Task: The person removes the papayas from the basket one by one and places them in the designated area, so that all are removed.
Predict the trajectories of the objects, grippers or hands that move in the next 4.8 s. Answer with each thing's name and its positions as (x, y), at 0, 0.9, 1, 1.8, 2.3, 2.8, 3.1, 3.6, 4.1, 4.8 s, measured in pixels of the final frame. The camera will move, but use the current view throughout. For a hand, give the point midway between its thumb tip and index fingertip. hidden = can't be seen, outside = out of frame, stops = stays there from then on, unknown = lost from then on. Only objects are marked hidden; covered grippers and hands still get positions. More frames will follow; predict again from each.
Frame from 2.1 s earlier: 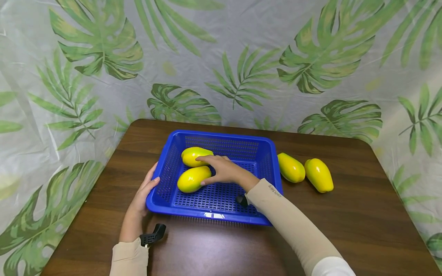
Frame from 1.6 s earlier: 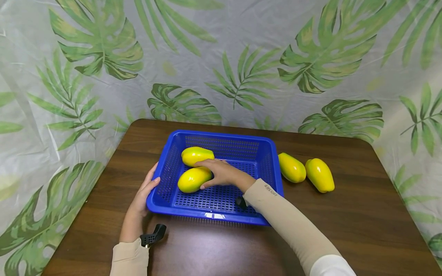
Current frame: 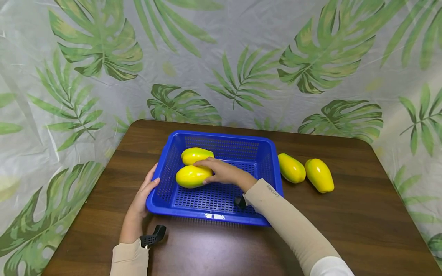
yellow papaya: (194, 176) (196, 163) (196, 162) (203, 150) (210, 146) (217, 141) (225, 139) (236, 138) (250, 140) (270, 149)
right hand: (201, 173) (205, 161) (205, 160) (212, 151) (219, 145) (227, 141) (234, 140) (246, 140) (260, 142) (281, 151)

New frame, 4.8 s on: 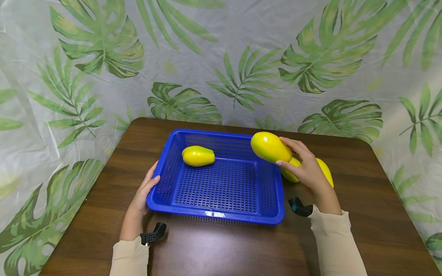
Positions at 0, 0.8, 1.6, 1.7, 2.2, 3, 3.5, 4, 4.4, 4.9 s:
yellow papaya: (271, 148) (290, 160) (297, 172) (297, 175) (294, 184) (292, 189) stops
right hand: (282, 150) (300, 164) (307, 176) (307, 178) (302, 186) (298, 189) (298, 188) (302, 183) (304, 179) (304, 173)

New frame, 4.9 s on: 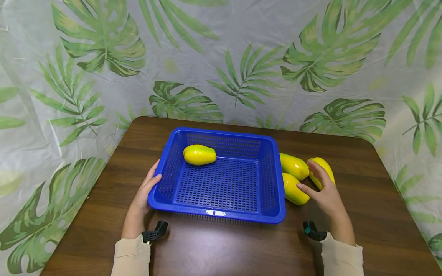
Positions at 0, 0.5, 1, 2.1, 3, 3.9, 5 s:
right hand: (305, 172) (304, 163) (299, 155) (259, 143) (230, 146) (217, 149) (205, 155)

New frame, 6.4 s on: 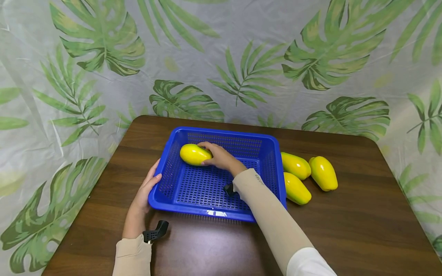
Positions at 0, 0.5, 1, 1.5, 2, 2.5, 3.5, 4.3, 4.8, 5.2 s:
yellow papaya: (196, 155) (195, 151) (196, 146) (197, 141) (196, 137) (198, 133) (221, 134) (247, 138) (263, 146) (275, 154)
right hand: (202, 154) (202, 150) (203, 146) (204, 141) (205, 137) (207, 134) (231, 136) (258, 141) (273, 149) (285, 157)

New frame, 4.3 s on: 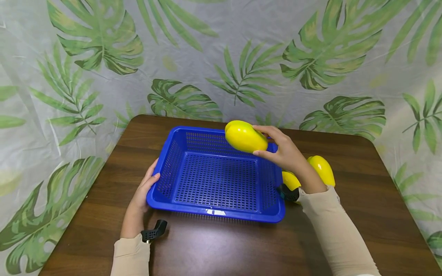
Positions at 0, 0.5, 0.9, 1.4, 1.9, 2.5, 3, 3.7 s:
yellow papaya: (246, 137) (262, 145) (274, 153) (285, 160) (299, 168) (314, 180) (322, 191) (322, 195)
right hand: (257, 140) (272, 148) (284, 157) (295, 165) (308, 173) (323, 185) (330, 194) (330, 197)

